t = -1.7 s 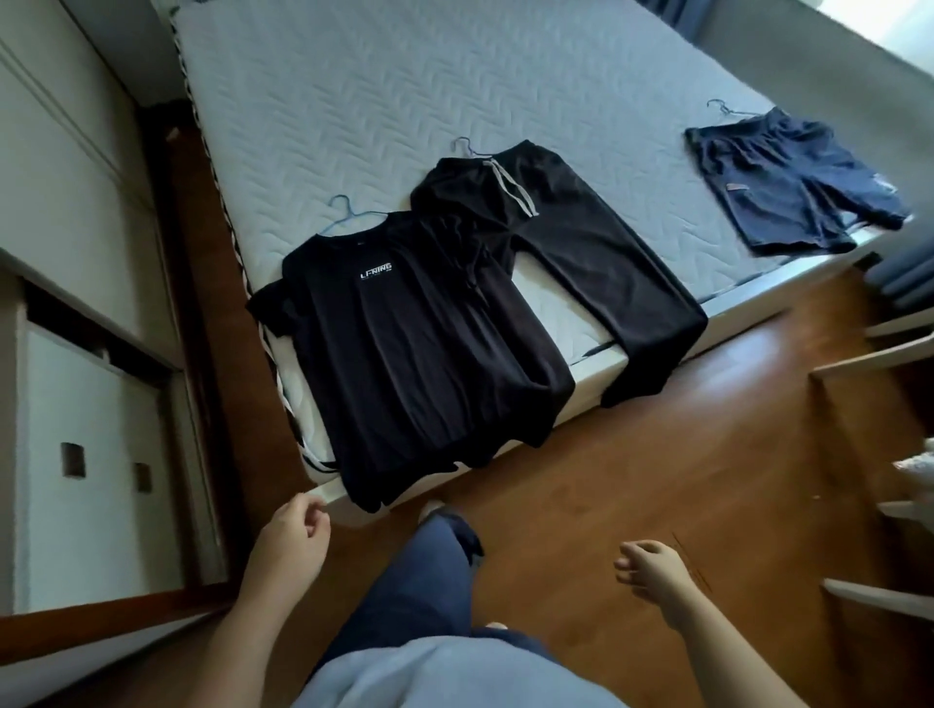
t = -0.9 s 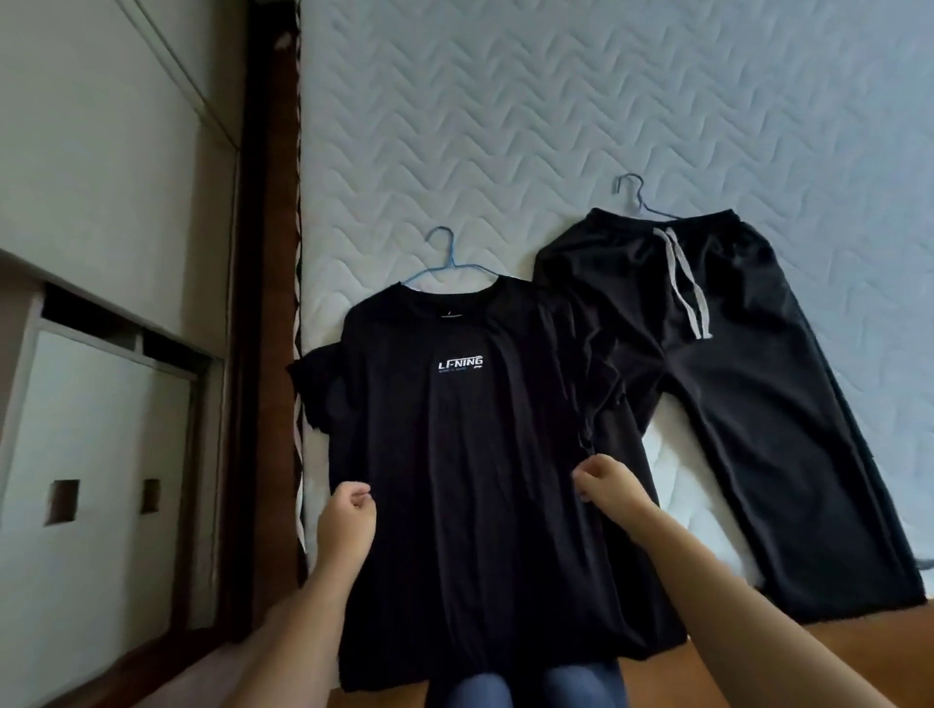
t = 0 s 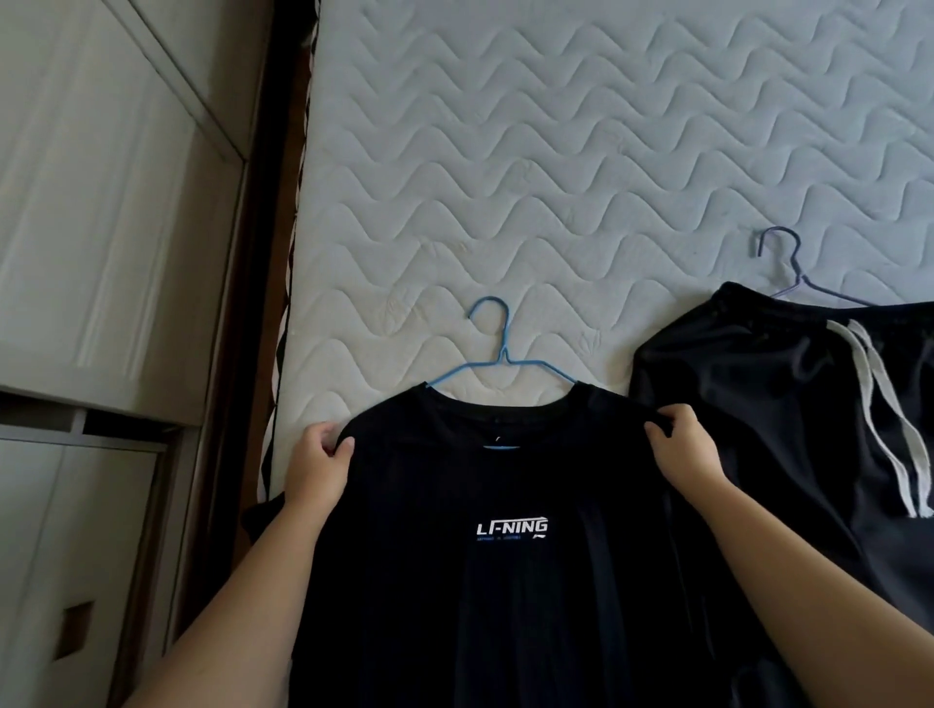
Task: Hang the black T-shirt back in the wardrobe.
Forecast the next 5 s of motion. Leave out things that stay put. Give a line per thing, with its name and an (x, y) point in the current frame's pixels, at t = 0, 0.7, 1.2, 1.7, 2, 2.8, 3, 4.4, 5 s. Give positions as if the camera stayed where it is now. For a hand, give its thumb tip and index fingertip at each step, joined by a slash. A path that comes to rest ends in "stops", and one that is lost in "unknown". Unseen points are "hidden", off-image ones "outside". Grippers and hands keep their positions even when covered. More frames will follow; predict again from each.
black T-shirt on a blue hanger: (496, 584) outside outside outside hidden hidden hidden hidden hidden
left hand: (348, 435)/(332, 423) (220, 697)/(228, 658) outside unknown
right hand: (649, 421)/(660, 412) (782, 638)/(779, 678) outside unknown

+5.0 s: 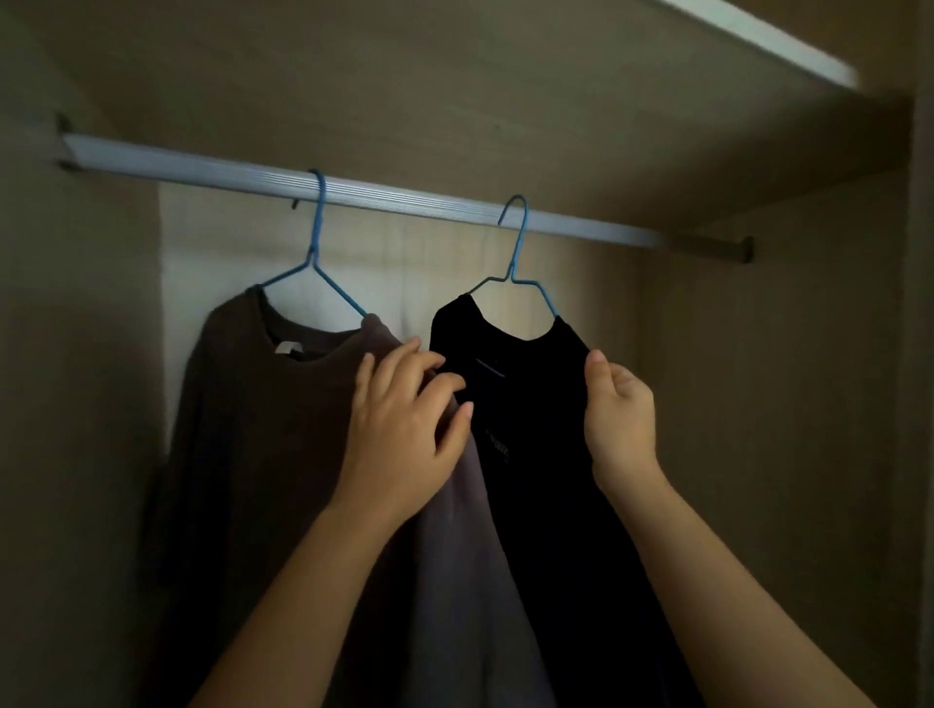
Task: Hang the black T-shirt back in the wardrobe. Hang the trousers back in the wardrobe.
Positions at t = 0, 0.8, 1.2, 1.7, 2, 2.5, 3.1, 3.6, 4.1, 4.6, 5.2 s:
black T-shirt on a blue hanger: (547, 518) (448, 502) (514, 538) (587, 475) stops
grey cat-print T-shirt on a blue hanger: (314, 526) (321, 519) (344, 541) (476, 629) stops
left hand: (463, 404)/(459, 391) (385, 438)/(382, 374) (464, 519)/(452, 421) outside outside outside unknown
right hand: (593, 347)/(581, 390) (486, 365)/(485, 379) (554, 509)/(557, 498) outside unknown

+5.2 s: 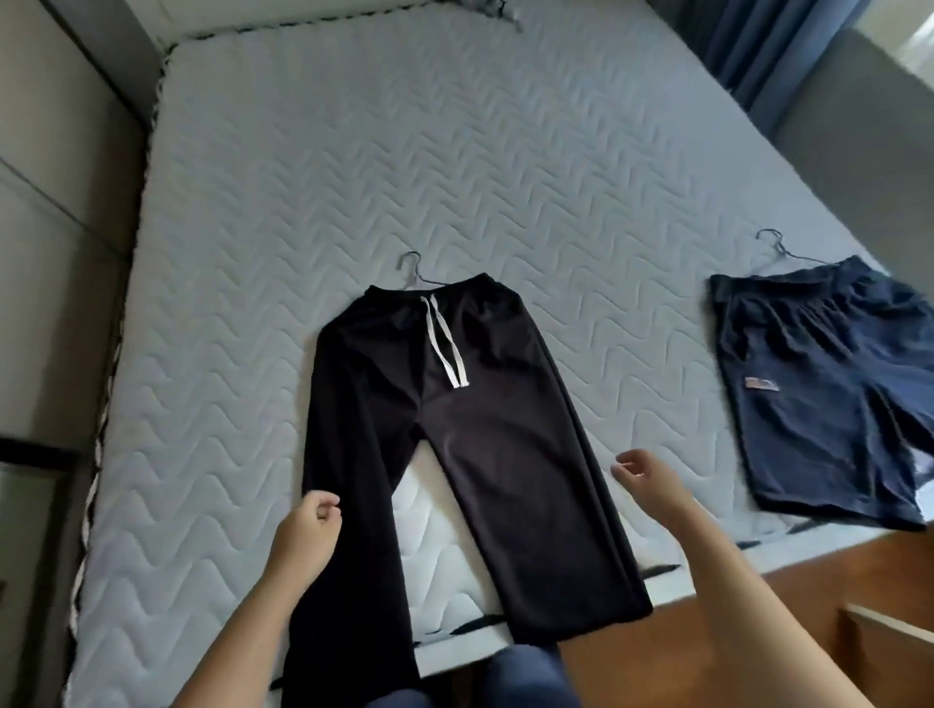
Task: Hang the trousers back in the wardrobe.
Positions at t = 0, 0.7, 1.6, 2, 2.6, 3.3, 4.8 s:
black drawstring trousers on a purple hanger: (438, 431) (433, 406) (441, 450) (476, 518) (455, 494) outside hidden
left hand: (334, 507)/(340, 499) (339, 354)/(330, 349) (338, 381)/(329, 389) (329, 477)/(317, 483) (207, 526)/(193, 526) unknown
right hand: (611, 466)/(615, 462) (511, 322)/(522, 317) (528, 367)/(534, 368) (558, 427)/(561, 429) (574, 348)/(571, 347) outside unknown

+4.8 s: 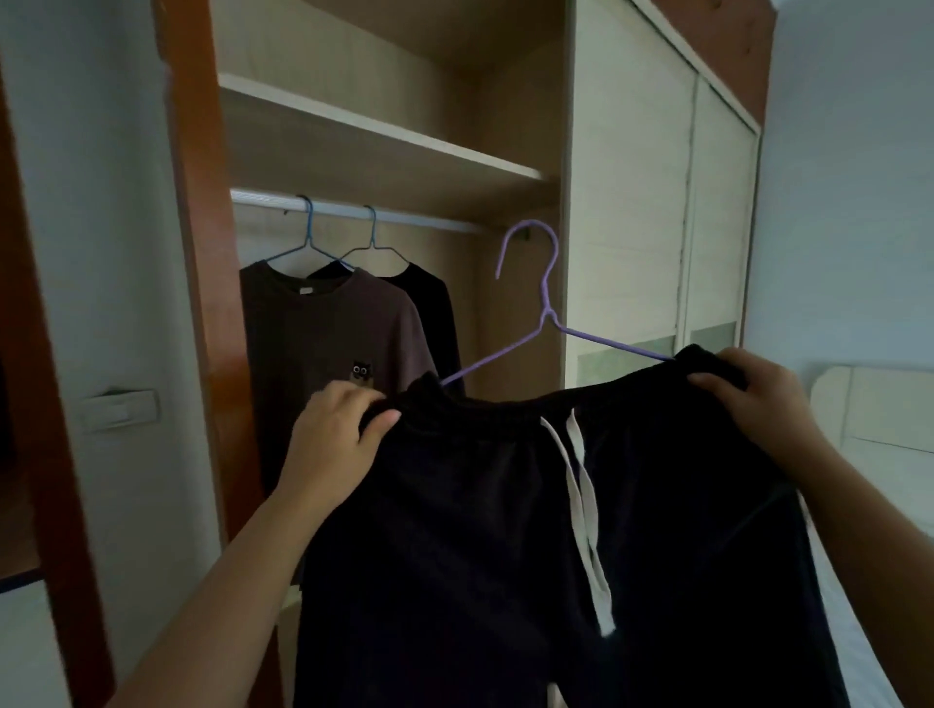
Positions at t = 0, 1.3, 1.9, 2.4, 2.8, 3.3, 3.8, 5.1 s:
black T-shirt on a blue hanger: (433, 321) (433, 321) (433, 321) (453, 344) (435, 335) (412, 333) (415, 336) hidden
black drawstring trousers on a purple hanger: (555, 562) (525, 532) (558, 480) (510, 431) (482, 384) (454, 356) (438, 363) (480, 495)
left hand: (393, 404)/(383, 393) (426, 418)/(415, 423) (494, 380)/(486, 378) (458, 307)/(453, 286) (442, 299)/(438, 294) (421, 299)/(420, 293) (416, 295)/(415, 286) (543, 575)/(547, 578)
right hand: (688, 374)/(699, 376) (598, 426)/(604, 430) (609, 389)/(615, 399) (513, 354)/(514, 363) (498, 313)/(495, 321) (473, 277)/(466, 285) (454, 274)/(454, 288) (647, 698)/outside

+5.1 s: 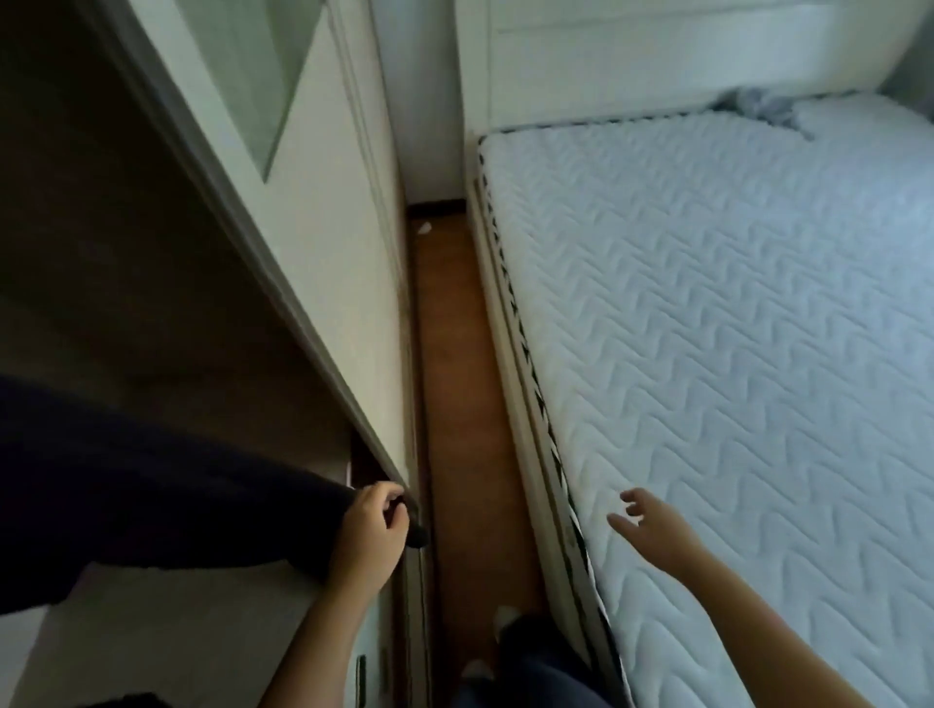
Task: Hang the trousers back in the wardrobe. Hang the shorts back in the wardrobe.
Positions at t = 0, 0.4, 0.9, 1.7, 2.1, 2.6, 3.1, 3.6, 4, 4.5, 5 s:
left hand: (400, 499)/(403, 489) (479, 645)/(475, 638) outside outside outside outside outside outside outside outside outside
right hand: (608, 519)/(620, 499) outside outside outside outside outside outside outside outside outside outside

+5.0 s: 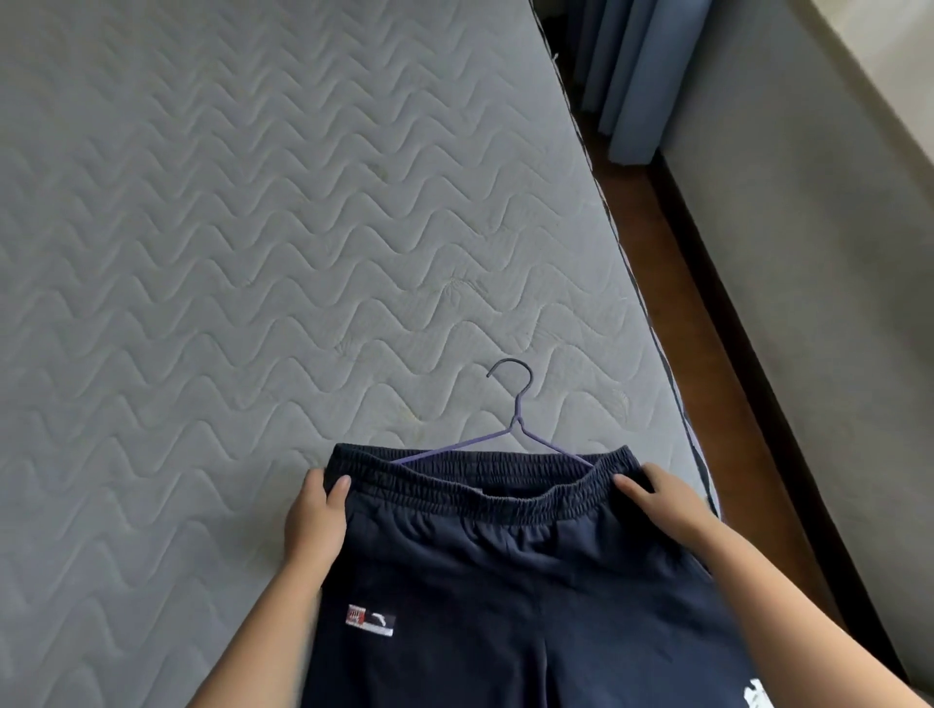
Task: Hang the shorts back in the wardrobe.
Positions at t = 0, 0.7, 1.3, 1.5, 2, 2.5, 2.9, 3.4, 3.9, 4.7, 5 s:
navy shorts on a purple hanger: (525, 599) outside hidden hidden hidden hidden hidden outside outside outside outside
left hand: (341, 475)/(338, 485) outside unknown
right hand: (611, 475)/(634, 494) (876, 524)/(907, 509) unknown

